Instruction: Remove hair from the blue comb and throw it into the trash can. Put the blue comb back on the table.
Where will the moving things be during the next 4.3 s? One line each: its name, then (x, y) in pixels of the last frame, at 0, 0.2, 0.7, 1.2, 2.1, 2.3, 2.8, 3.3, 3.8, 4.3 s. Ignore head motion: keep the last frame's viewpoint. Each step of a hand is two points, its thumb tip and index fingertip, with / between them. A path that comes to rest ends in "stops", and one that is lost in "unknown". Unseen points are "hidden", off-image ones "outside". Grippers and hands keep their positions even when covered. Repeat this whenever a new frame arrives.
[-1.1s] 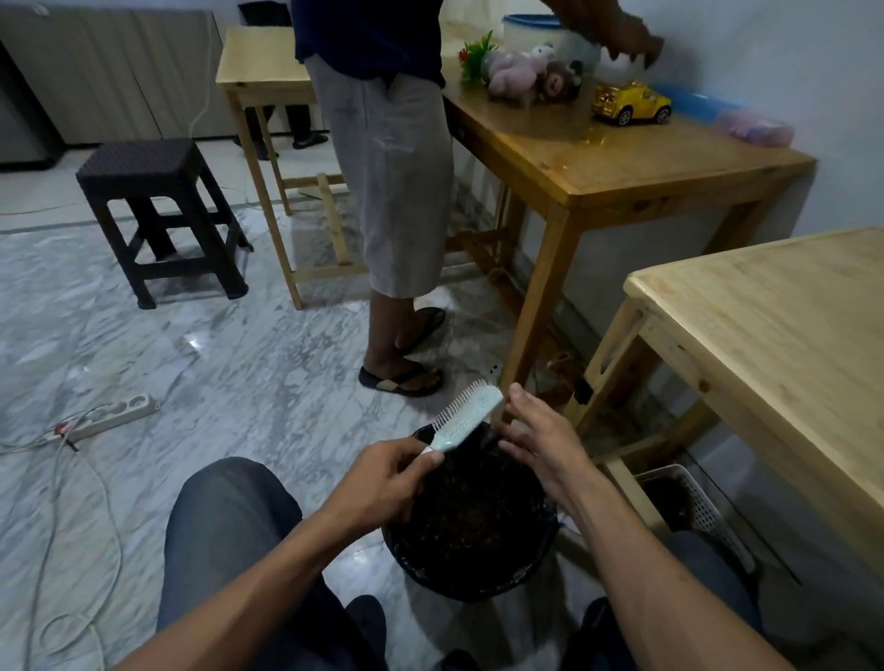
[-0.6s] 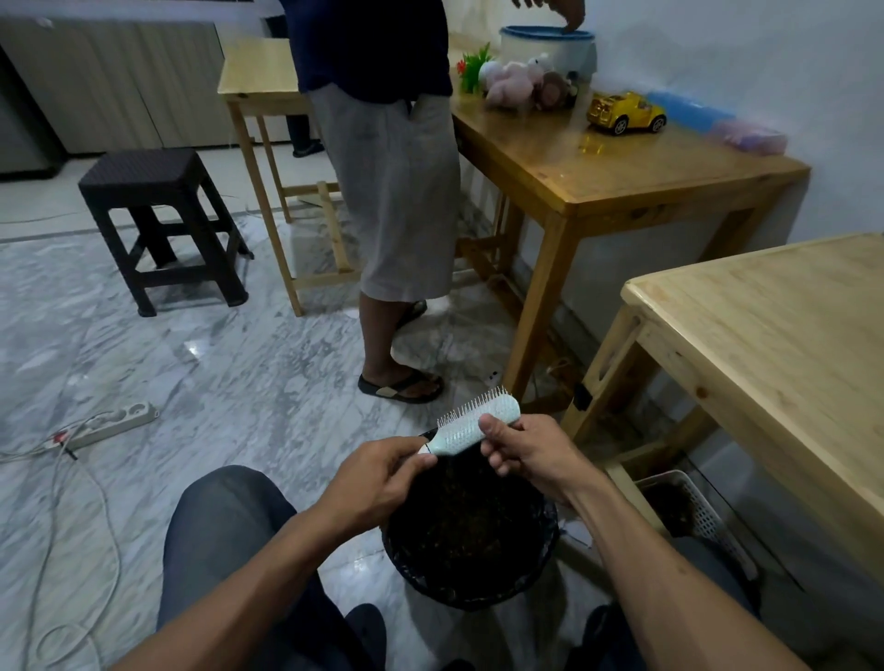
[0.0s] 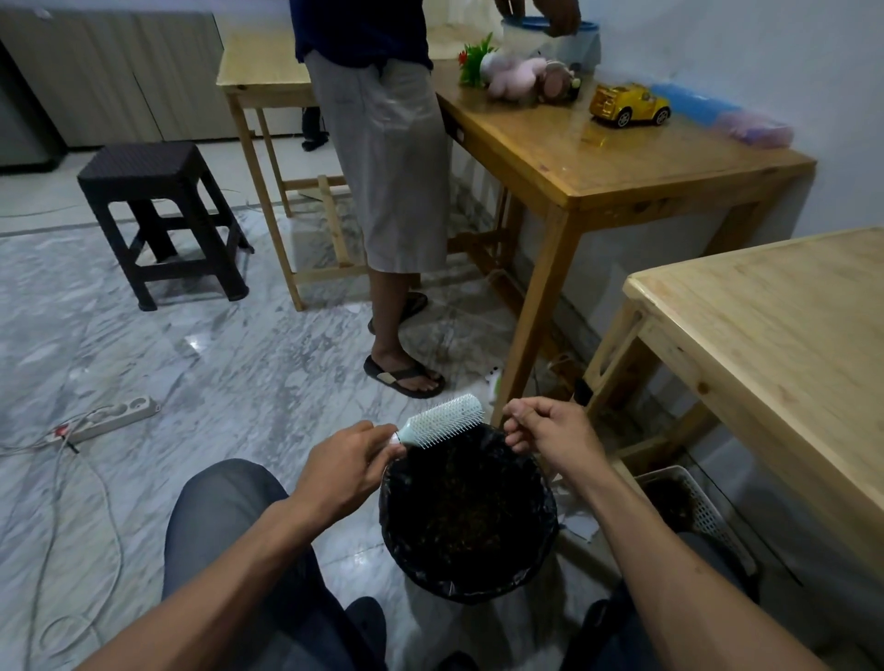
light blue comb: (425, 429) (432, 431) (420, 404) (436, 392) (461, 329) (510, 282) (823, 225) outside outside outside
left hand: (401, 443)/(401, 443) (411, 441)/(408, 440) (403, 425)/(398, 420) (418, 414)/(414, 408) (427, 382)/(439, 354) (468, 347)/(469, 320) (787, 293)/(762, 241) outside outside outside
right hand: (513, 405)/(503, 415) (481, 412)/(487, 418) (487, 416)/(486, 430) (517, 455)/(491, 407) (517, 287)/(508, 308) (580, 235)/(567, 254) outside outside outside outside

